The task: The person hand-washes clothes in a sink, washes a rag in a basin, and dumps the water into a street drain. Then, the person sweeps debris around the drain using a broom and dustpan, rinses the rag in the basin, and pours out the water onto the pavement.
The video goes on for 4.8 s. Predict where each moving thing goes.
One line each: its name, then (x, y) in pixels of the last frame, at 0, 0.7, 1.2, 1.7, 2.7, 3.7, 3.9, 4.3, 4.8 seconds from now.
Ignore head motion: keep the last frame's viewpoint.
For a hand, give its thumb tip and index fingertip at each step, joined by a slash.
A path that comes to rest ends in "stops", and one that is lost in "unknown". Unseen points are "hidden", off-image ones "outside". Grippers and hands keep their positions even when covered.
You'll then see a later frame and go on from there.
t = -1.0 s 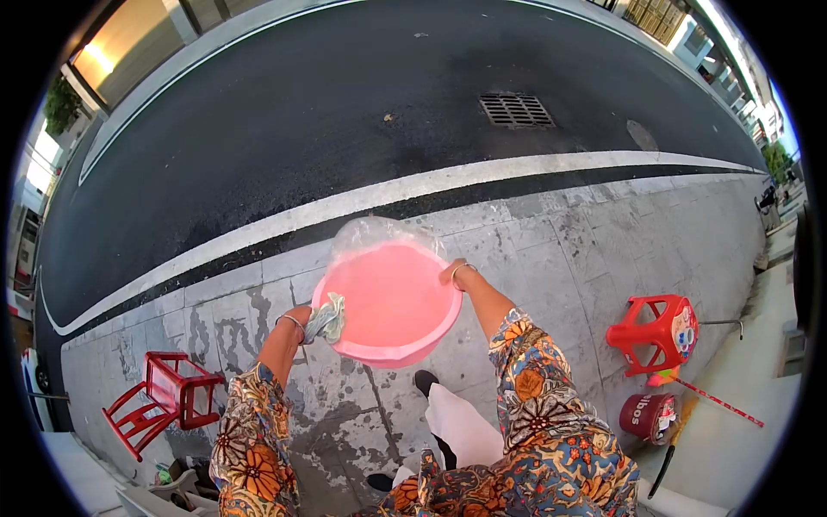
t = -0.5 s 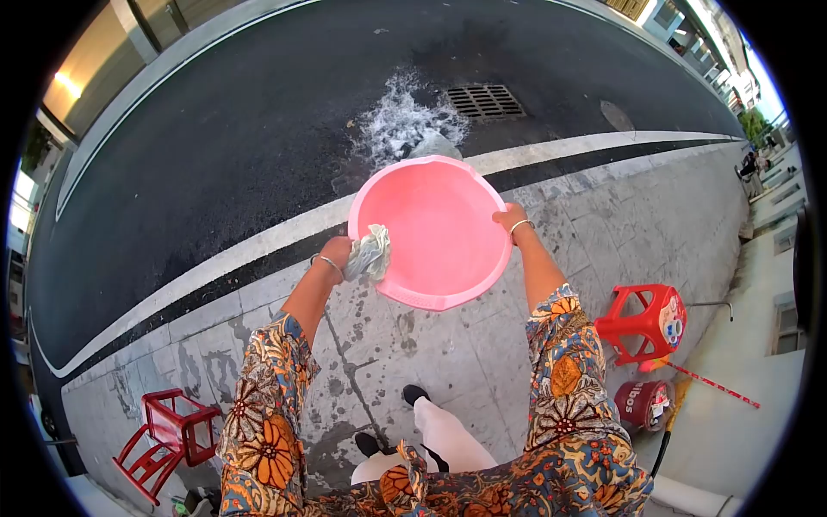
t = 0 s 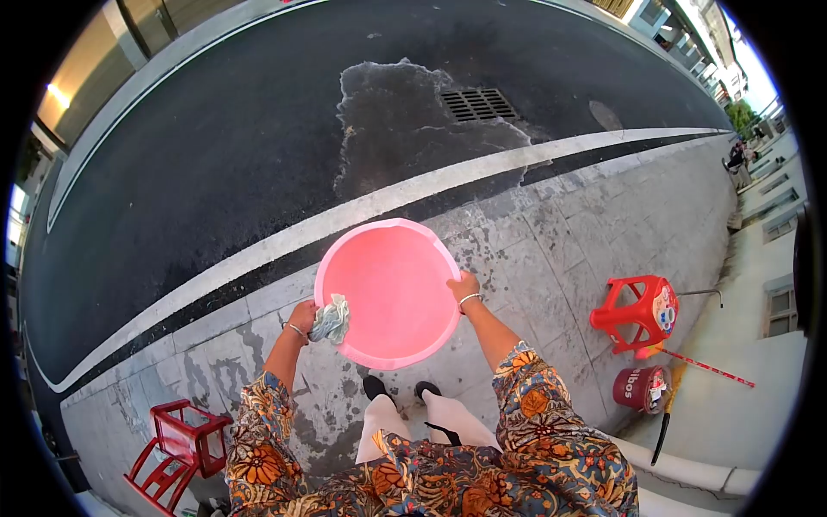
pink plastic basin: (389, 295) (287, 279) (348, 110) (334, 102) (203, 428) (226, 498) (250, 509) outside (319, 515)
pale green-white rag: (331, 319) (229, 287) (347, 52) (241, 316) outside (244, 511) (253, 513) outside (321, 515)
left hand: (319, 308)/(327, 308) (225, 270)/(230, 276) (333, 39)/(339, 46) (231, 327)/(235, 326) outside outside outside outside/(313, 515) (323, 511)/(323, 506)
right hand: (449, 282)/(452, 279) (342, 261)/(347, 260) (379, 149)/(377, 152) (342, 150)/(337, 155) (225, 408)/(226, 409) (210, 461)/(205, 455) (227, 485)/(224, 477) (254, 515)/(252, 510) (205, 461)/(207, 460)

